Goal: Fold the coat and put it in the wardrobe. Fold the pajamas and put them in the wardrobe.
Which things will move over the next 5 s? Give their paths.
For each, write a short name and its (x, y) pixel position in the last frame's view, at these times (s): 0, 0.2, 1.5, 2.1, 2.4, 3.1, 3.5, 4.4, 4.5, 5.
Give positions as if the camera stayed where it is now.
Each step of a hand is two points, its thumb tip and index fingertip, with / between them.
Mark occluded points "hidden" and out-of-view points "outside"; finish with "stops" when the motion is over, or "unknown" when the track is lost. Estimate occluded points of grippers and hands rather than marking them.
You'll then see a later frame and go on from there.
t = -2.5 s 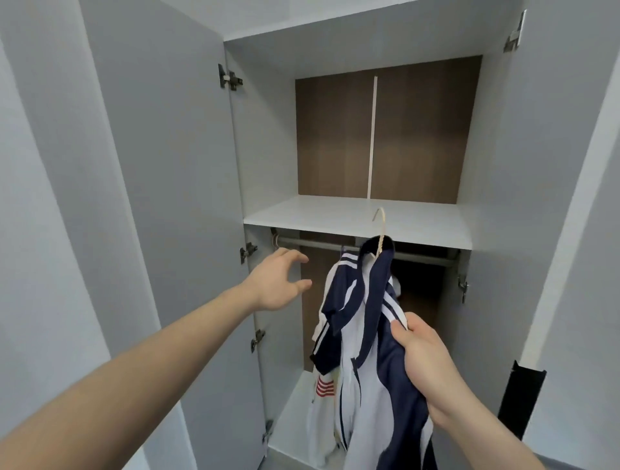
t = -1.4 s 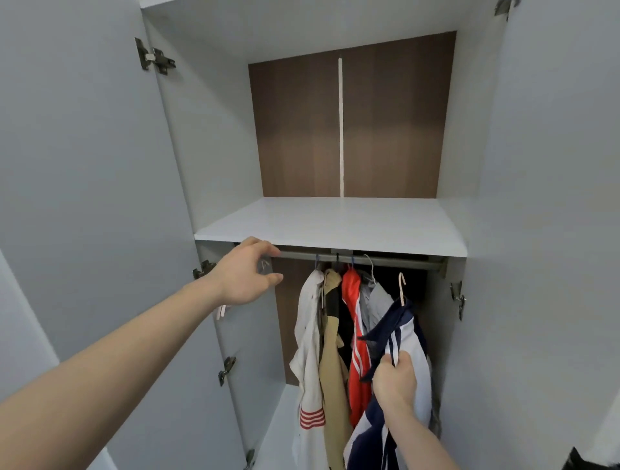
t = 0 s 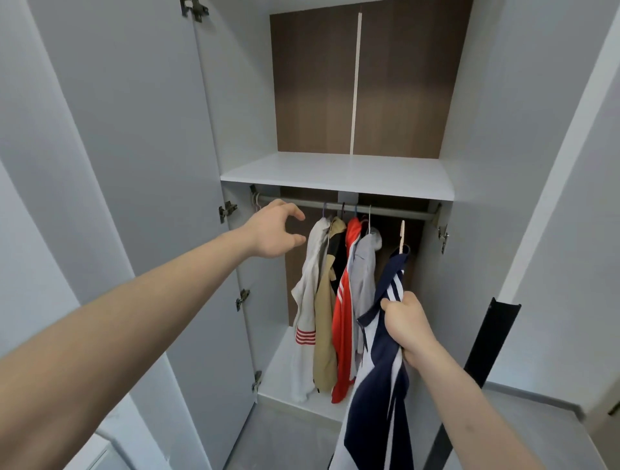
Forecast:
navy and white jacket on a hanger: (378, 378) (377, 355) (379, 292) (368, 290) (368, 290) hidden hidden hidden hidden hidden
left hand: (304, 236)/(302, 217) (301, 227)/(299, 208) (302, 205)/(304, 179) (259, 267)/(256, 242) (180, 369)/(173, 339) unknown
right hand: (385, 302)/(386, 300) (386, 284)/(387, 280) (380, 257)/(383, 258) (328, 271)/(327, 259) (237, 322)/(225, 309) unknown

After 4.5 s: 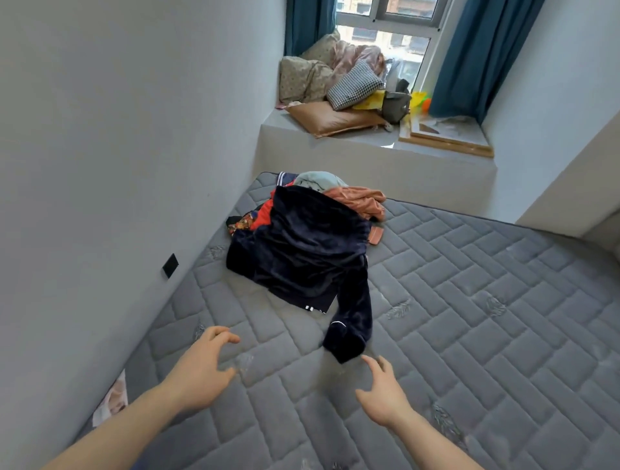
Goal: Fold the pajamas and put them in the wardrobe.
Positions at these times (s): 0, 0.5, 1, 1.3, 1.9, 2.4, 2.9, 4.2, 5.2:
navy velvet pajama top: (304, 247) (304, 247) (302, 249) (291, 241) (260, 314) (297, 368) (278, 430) (222, 420) (253, 450)
left hand: (235, 368)/(240, 344) (241, 352)/(246, 337) (232, 347)/(238, 334) (239, 335)/(246, 314) (259, 344)/(261, 349) (313, 300)/(326, 305) outside/(214, 440) (78, 449)/(112, 391) (95, 428)/(83, 434)
right hand: (360, 390)/(362, 355) (319, 353)/(329, 326) (310, 354)/(312, 350) (298, 354)/(311, 338) (476, 432)/(502, 412) outside/(232, 453) (292, 404)/(273, 397) (314, 406)/(321, 443) outside

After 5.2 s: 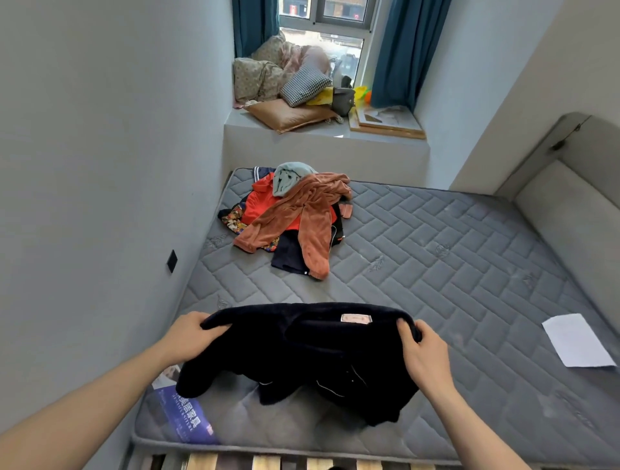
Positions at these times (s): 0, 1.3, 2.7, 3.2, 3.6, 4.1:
navy velvet pajama top: (305, 354) (312, 431) (284, 349) (314, 317) (319, 357) (319, 368)
left hand: (231, 324)/(212, 339) (224, 322)/(191, 341) (216, 319)/(218, 316) (337, 300)/(338, 293) (377, 373)/(371, 364) (266, 387)/(261, 380)
right hand: (402, 319)/(408, 344) (404, 314)/(422, 341) (305, 361)/(317, 342) (364, 363)/(362, 352) (393, 417)/(392, 408) (377, 392)/(392, 401)

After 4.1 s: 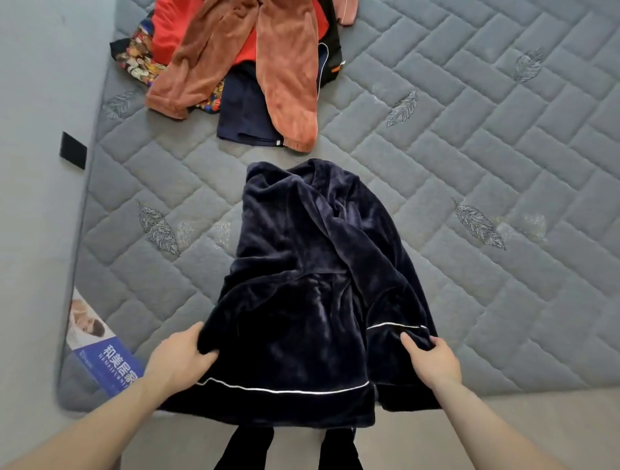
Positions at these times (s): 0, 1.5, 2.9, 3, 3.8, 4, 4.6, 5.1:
navy velvet pajama top: (305, 305) (295, 302) (292, 295) (296, 300) (299, 319) (297, 320) (293, 237) (289, 219)
left hand: (218, 350)/(209, 339) (235, 278)/(241, 275) (272, 333)/(248, 323) (275, 369)/(251, 363) (263, 411)/(262, 410) (257, 404)/(246, 367) (250, 204)/(259, 198) (281, 199)/(233, 165)
right hand: (402, 333)/(425, 338) (294, 353)/(282, 311) (310, 376)/(329, 339) (318, 388)/(338, 365) (333, 411)/(342, 398) (336, 395)/(368, 379) (337, 211)/(337, 206) (302, 197)/(339, 183)

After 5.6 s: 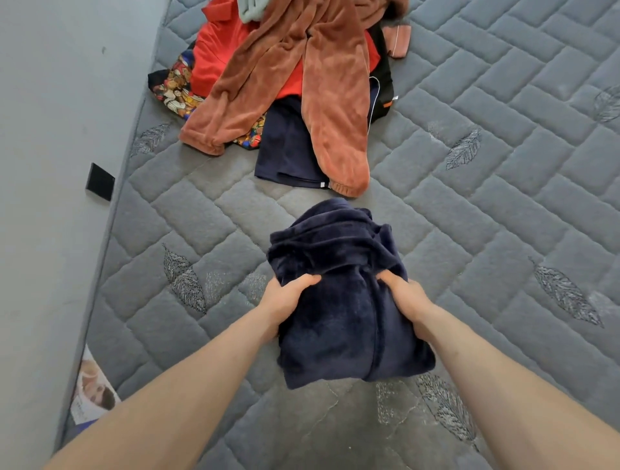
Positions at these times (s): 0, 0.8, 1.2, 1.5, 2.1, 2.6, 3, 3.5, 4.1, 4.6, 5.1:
navy velvet pajama top: (347, 298) (357, 371) (364, 391) (382, 400) (385, 406) hidden hidden hidden hidden hidden hidden
left hand: (324, 277)/(315, 273) (350, 297)/(334, 282) (338, 326)/(341, 334) (340, 314)/(329, 314) (353, 338)/(348, 318) outside/(405, 419) unknown
right hand: (369, 273)/(372, 287) (393, 327)/(428, 287) (396, 352)/(417, 338) (429, 359)/(457, 350) (397, 379)/(416, 353) outside unknown

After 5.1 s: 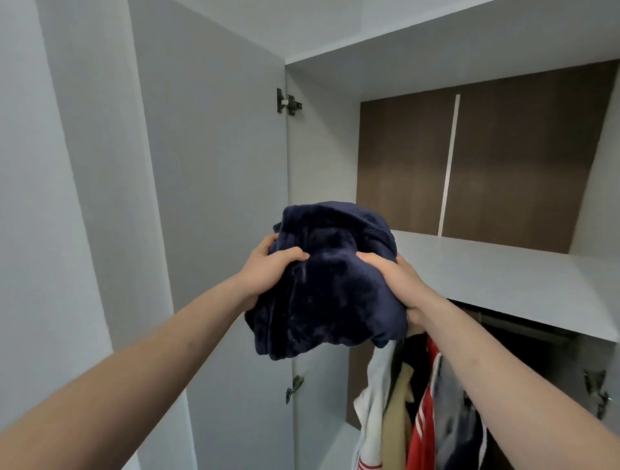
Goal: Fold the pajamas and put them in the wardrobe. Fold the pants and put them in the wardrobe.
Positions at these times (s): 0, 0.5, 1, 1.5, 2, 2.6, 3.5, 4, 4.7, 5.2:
navy velvet pajama top: (327, 281) (359, 220) (361, 228) (347, 212) (359, 210) (364, 208) (324, 220) hidden hidden hidden
left hand: (307, 253)/(296, 239) (347, 204)/(339, 199) (354, 211)/(351, 214) (360, 234)/(364, 213) (361, 235)/(365, 214) (360, 240)/(357, 216) (196, 359)/(197, 333) unknown
right hand: (353, 255)/(356, 246) (377, 206)/(379, 205) (376, 213)/(384, 227) (371, 227)/(375, 217) (378, 231)/(385, 213) (381, 241)/(392, 221) (242, 321)/(232, 303) unknown

